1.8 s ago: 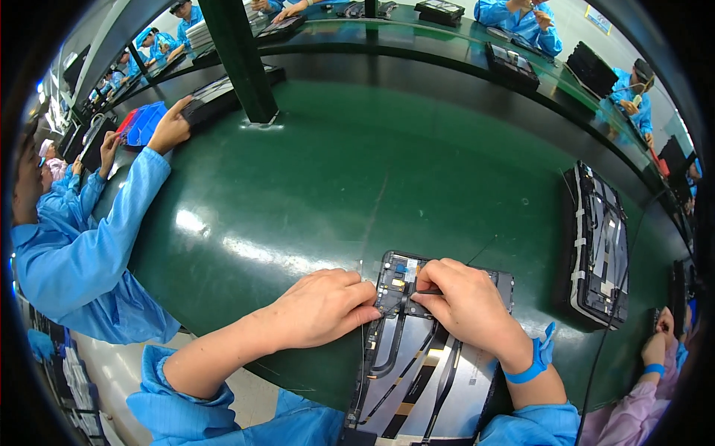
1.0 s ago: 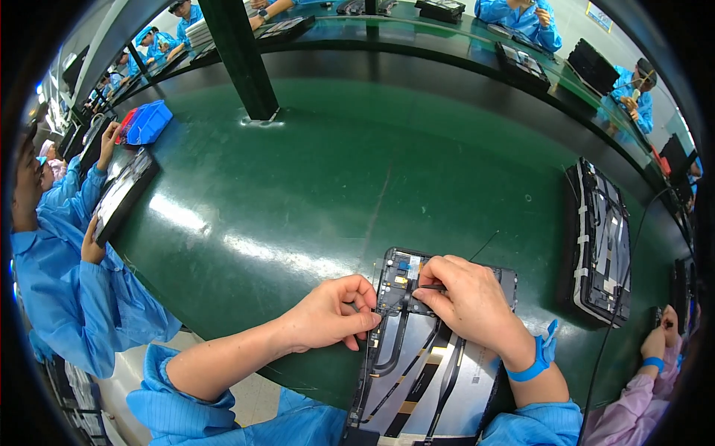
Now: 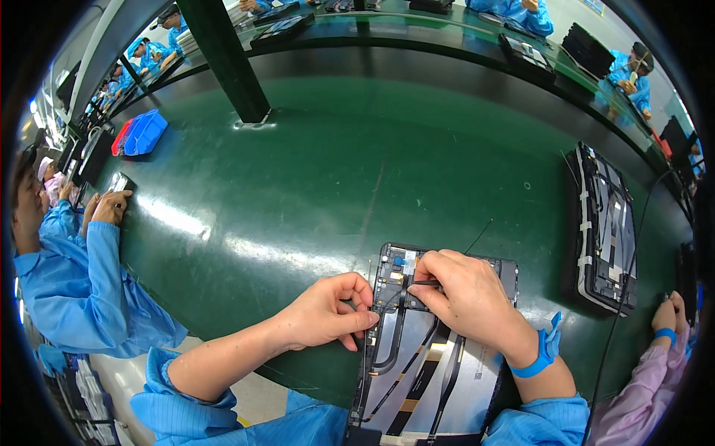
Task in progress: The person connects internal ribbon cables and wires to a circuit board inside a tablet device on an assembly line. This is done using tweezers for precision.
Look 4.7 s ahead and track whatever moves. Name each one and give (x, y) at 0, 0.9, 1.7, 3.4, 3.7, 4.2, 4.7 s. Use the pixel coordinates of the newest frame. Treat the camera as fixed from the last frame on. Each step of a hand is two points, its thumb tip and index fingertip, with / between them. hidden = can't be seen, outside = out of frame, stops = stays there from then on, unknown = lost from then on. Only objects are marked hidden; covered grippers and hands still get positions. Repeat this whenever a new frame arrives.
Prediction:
black tweezers: (429, 281) (432, 280) (446, 283) (448, 304) (447, 313) (438, 328) (432, 331)
left hand: (377, 317)/(369, 307) (383, 308)/(371, 305) (388, 311)/(374, 308) (385, 308)/(373, 310) (386, 314)/(374, 301) (385, 301)/(410, 238) (387, 305)/(418, 255)

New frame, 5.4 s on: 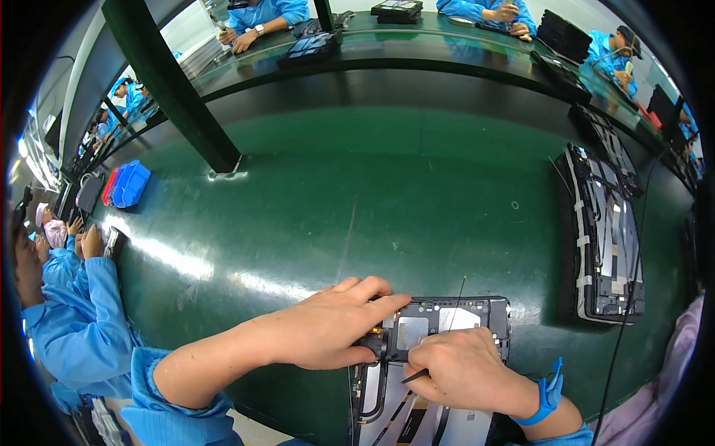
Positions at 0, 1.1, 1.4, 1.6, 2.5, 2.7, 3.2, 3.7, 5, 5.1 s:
black tweezers: (417, 376) (486, 332) (514, 319) (507, 318) (498, 325) (508, 334) (518, 344) (511, 345) (506, 308) (504, 307)
left hand: (361, 357)/(397, 302) (389, 331)/(403, 302) (401, 357)/(394, 335) (452, 385)/(400, 367) (459, 396)/(462, 360) (463, 401)/(464, 364) (461, 407)/(469, 363) (456, 406)/(468, 363) (470, 399)/(475, 338) (471, 399)/(477, 340)
right hand: (418, 377)/(423, 375) (464, 342)/(475, 333) (490, 321)/(499, 323) (486, 322)/(494, 321) (479, 340)/(491, 337) (484, 340)/(494, 343) (491, 357)/(504, 359) (489, 357)/(497, 352) (495, 346)/(503, 329) (496, 347)/(504, 330)

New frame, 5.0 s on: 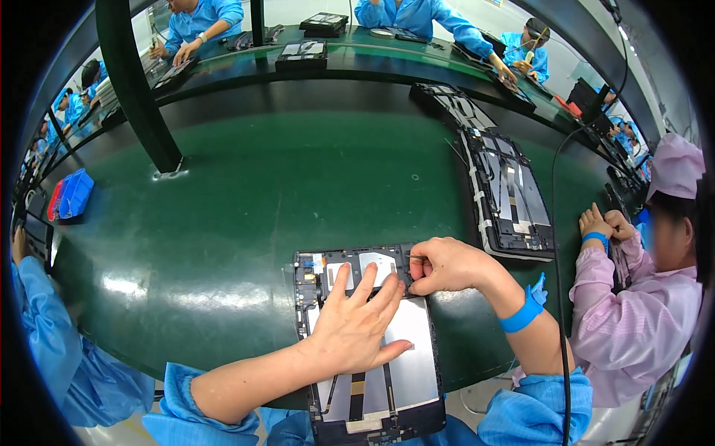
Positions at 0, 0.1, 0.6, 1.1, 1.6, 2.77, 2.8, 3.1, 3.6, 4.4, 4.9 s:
black tweezers: (418, 259) (416, 258) (464, 274) (451, 255) (391, 256) (433, 289) (433, 289) (430, 289) (421, 297) (419, 295) (427, 292)
right hand: (416, 291)/(421, 278) (417, 292)/(422, 279) (432, 292)/(436, 293) (422, 269)/(430, 272) (381, 271)/(388, 260) (430, 301)/(431, 295) (430, 302)/(430, 295) (431, 304)/(431, 297) (430, 301)/(437, 299) (425, 298)/(432, 303) (432, 300)/(436, 300)

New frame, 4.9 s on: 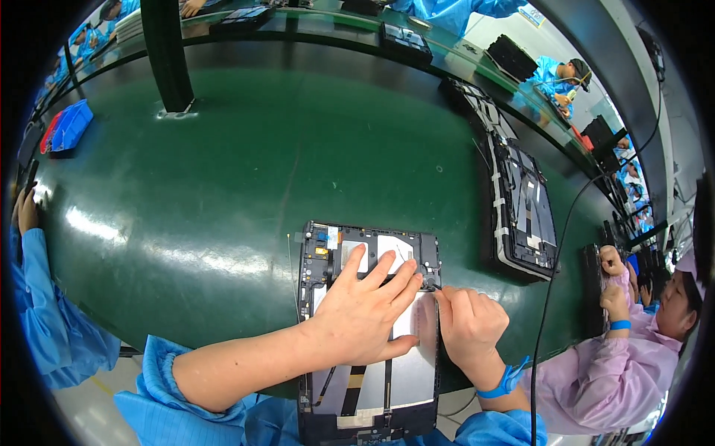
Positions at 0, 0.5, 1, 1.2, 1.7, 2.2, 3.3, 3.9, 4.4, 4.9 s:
open tablet with exposed circuit board: (370, 326) (369, 325) (368, 325) (366, 324) (368, 329) (366, 325) (366, 343) (369, 338) stops
black tweezers: (436, 288) (428, 290) (427, 291) (423, 289) (426, 289) (422, 285) (323, 361) (325, 366) (318, 324) (320, 321)
right hand: (438, 297)/(444, 298) (434, 298)/(440, 299) (436, 302)/(439, 302) (436, 305)/(440, 304) (431, 298)/(437, 299) (428, 296)/(438, 300) (327, 360)/(323, 351) (329, 370)/(320, 365) (314, 337)/(314, 326) (319, 336)/(322, 325)

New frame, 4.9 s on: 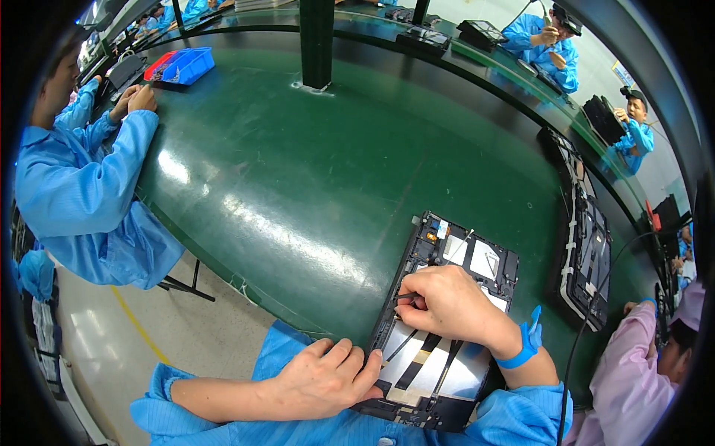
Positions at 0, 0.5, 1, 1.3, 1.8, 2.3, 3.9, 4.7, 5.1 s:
black tweezers: (408, 297) (406, 299) (406, 305) (405, 303) (402, 302) (400, 302) (411, 307) (432, 283) (431, 245)
left hand: (375, 392)/(374, 356) (380, 389)/(382, 340) (380, 389)/(382, 330) (378, 389)/(379, 323) (369, 359)/(369, 322) (374, 348)/(367, 320) (385, 371)/(390, 325) (387, 367)/(388, 323) (391, 343)/(389, 312)
right hand: (403, 309)/(407, 301) (399, 309)/(407, 300) (400, 311)/(405, 303) (400, 310)/(407, 302) (398, 310)/(405, 303) (398, 308)/(405, 301) (405, 314)/(411, 306) (418, 294)/(423, 285) (424, 257)/(429, 251)

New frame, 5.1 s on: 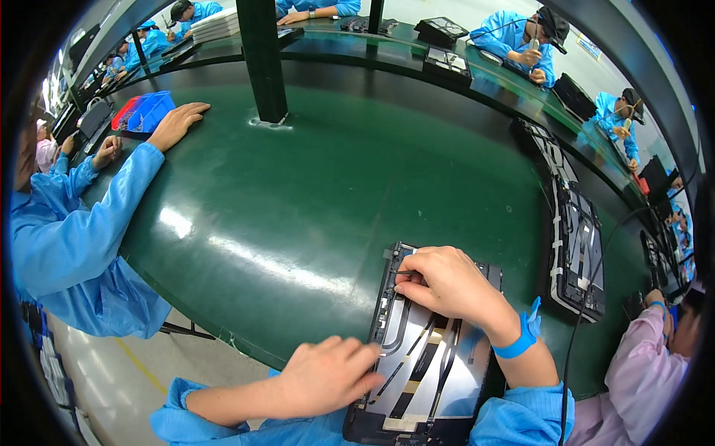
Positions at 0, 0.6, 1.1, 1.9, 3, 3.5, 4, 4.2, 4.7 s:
black tweezers: (408, 273) (402, 274) (431, 263) (417, 326) hidden hidden hidden hidden hidden
left hand: (380, 374)/(374, 345) (391, 305)/(374, 299) (392, 302)/(375, 296) (397, 298)/(384, 293) (396, 301)/(374, 295) (396, 302)/(376, 297) (395, 300)/(378, 295) stops
right hand: (402, 286)/(407, 279) (402, 284)/(408, 280) (423, 276)/(437, 252) (403, 341)/(411, 331) (396, 337)/(403, 330) (408, 305)/(418, 295) (398, 327)/(409, 316) (396, 320)/(405, 310) (422, 287)/(431, 272)

